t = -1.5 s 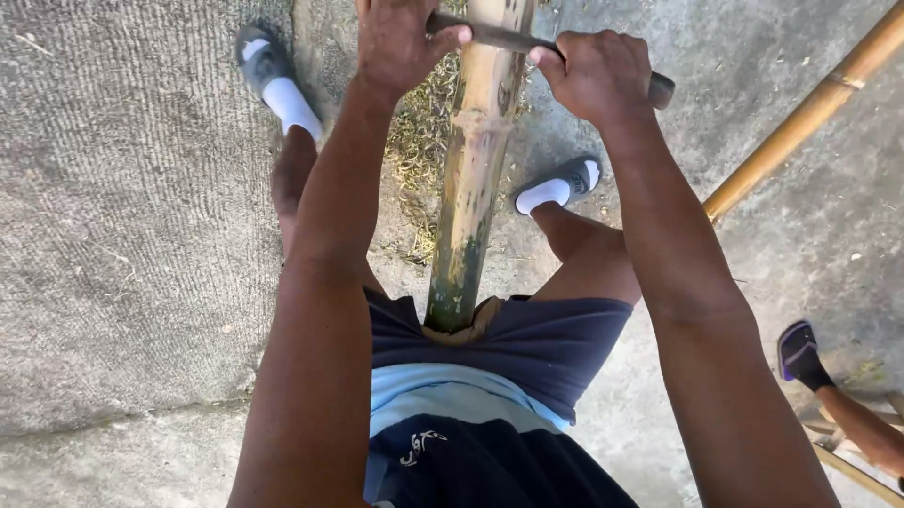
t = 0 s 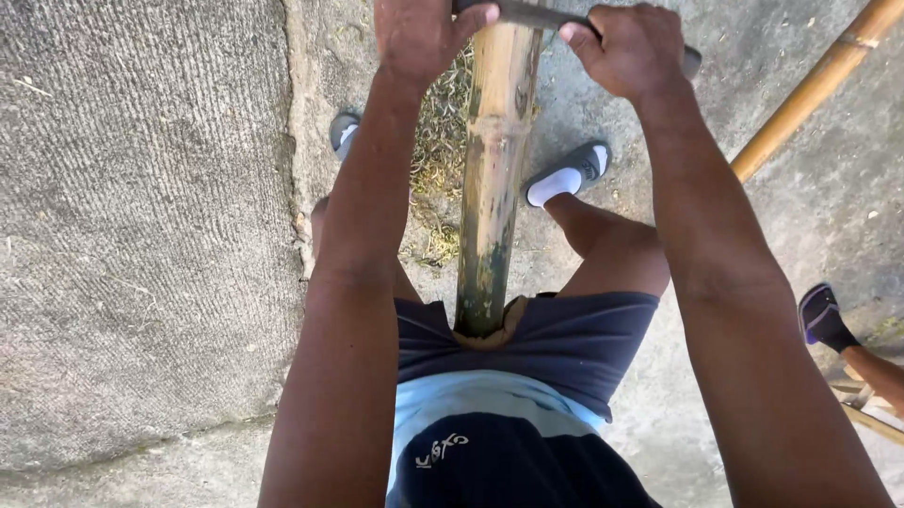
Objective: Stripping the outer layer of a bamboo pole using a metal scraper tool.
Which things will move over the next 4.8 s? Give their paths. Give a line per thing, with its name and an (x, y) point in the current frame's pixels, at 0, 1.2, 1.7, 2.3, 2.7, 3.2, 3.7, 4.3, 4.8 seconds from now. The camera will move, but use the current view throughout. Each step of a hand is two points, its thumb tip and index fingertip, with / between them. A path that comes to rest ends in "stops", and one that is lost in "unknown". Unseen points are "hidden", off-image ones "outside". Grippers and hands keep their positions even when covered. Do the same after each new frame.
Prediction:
metal scraper blade with dark handle: (551, 20) (539, 126) (524, 197) (516, 134) (518, 149) (525, 231) (528, 219) (514, 153) (520, 190)
left hand: (500, 33)/(467, 12) (503, 106)/(481, 58) (482, 189)/(450, 166) (472, 128)/(437, 98) (478, 140)/(448, 120) (440, 224)/(439, 217) (452, 214)/(440, 223) (439, 190)/(427, 186) (446, 210)/(440, 208)
right hand: (567, 37)/(600, 48) (548, 141)/(568, 162) (539, 209)/(566, 215) (528, 145)/(560, 151) (533, 164)/(569, 176) (558, 240)/(573, 226) (568, 214)/(575, 212) (553, 132)/(560, 118) (590, 168)/(594, 169)

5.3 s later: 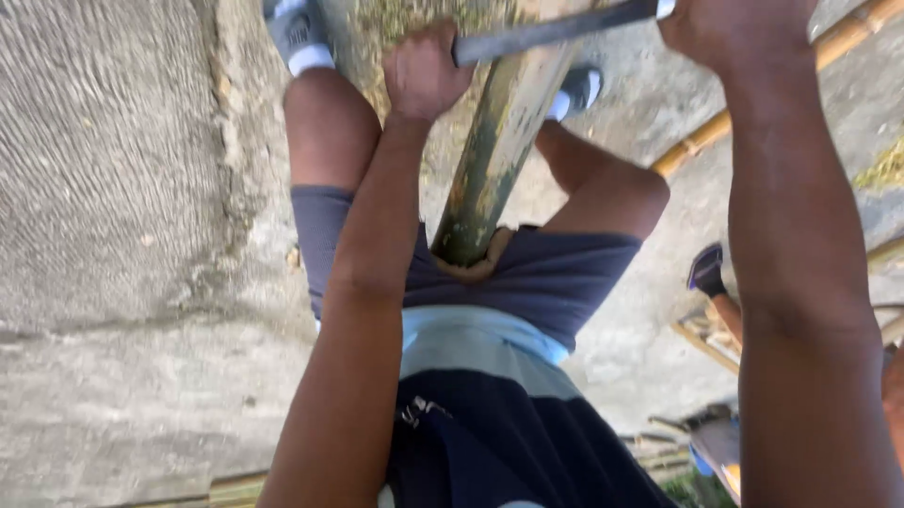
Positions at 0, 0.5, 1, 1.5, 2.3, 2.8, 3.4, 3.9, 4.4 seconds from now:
metal scraper blade with dark handle: (582, 24) (563, 133) (577, 82) (566, 128) (570, 107) (590, 66) (583, 102) (585, 89) (604, 47)
left hand: (461, 55)/(449, 40) (461, 98)/(448, 127) (459, 67)/(456, 87) (457, 109)/(448, 113) (462, 91)/(458, 110) (470, 28)/(463, 42) (469, 69)/(465, 79) (465, 66)/(459, 75) (481, 42)/(478, 49)
right hand: (684, 18)/(691, 12) (643, 116)/(657, 129) (685, 53)/(684, 58) (653, 103)/(662, 118) (663, 89)/(666, 85) (692, 48)/(701, 68) (673, 88)/(683, 98) (684, 69)/(688, 79) (698, 27)/(712, 17)

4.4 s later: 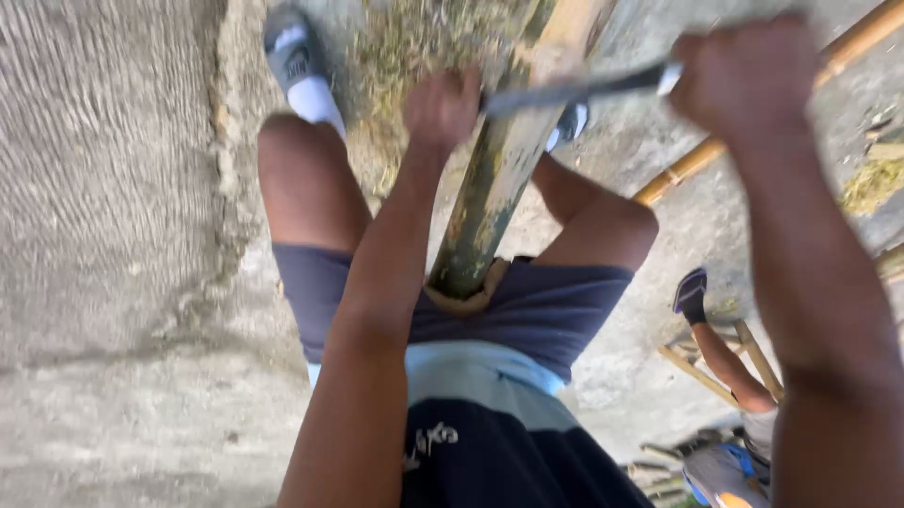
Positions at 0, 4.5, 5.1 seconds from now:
metal scraper blade with dark handle: (593, 89) outside (587, 48)
left hand: (474, 80)/(470, 85) outside (514, 55)/(474, 60)
right hand: (683, 76)/(696, 67) (657, 8)/(722, 14) (621, 66)/(669, 65)

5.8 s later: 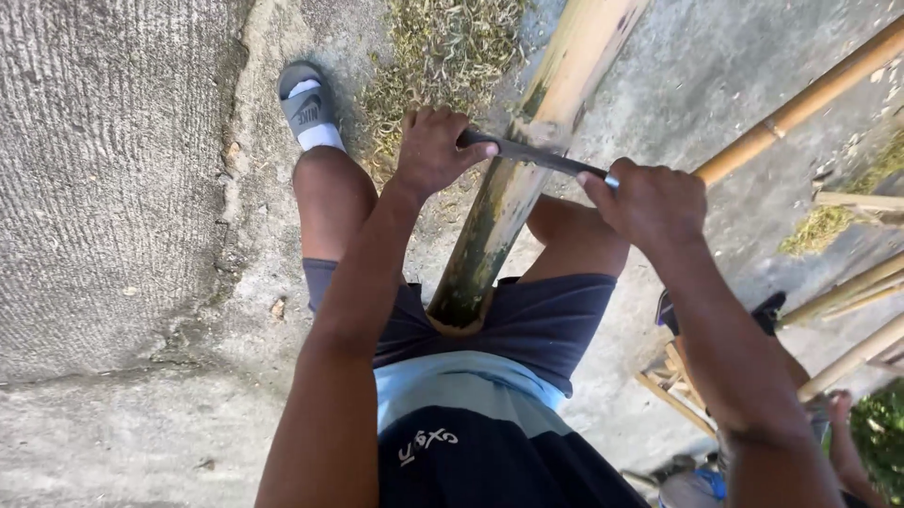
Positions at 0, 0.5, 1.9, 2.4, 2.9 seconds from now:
metal scraper blade with dark handle: (558, 164) (533, 215) hidden hidden outside
left hand: (498, 154)/(463, 140) (452, 184)/(443, 178) unknown
right hand: (583, 187)/(619, 192) (602, 227)/(614, 228) unknown

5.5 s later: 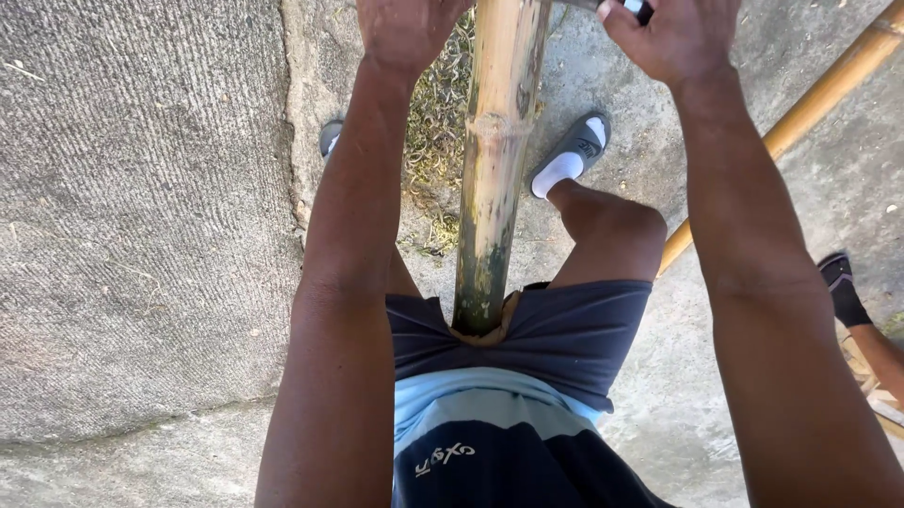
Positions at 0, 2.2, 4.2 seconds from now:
metal scraper blade with dark handle: (590, 3) (556, 20) (553, 82)
left hand: (469, 5)/(441, 0) (488, 24)/(455, 9) (510, 91)/(490, 66)
right hand: (615, 30)/(635, 17) (623, 33)/(642, 34) (574, 132)/(586, 150)

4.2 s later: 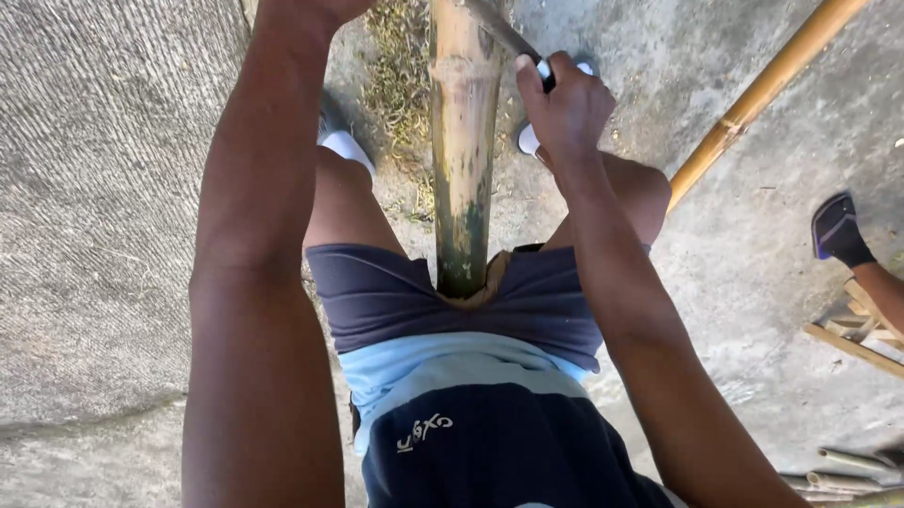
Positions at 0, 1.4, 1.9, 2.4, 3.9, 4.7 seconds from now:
metal scraper blade with dark handle: (494, 25) (487, 22) (492, 9) outside (496, 247) (514, 61)
right hand: (525, 84)/(544, 104) (535, 45)/(566, 63) (538, 49)/(562, 72) (535, 54)/(558, 72) (536, 263)/(539, 242) (552, 79)/(590, 80)

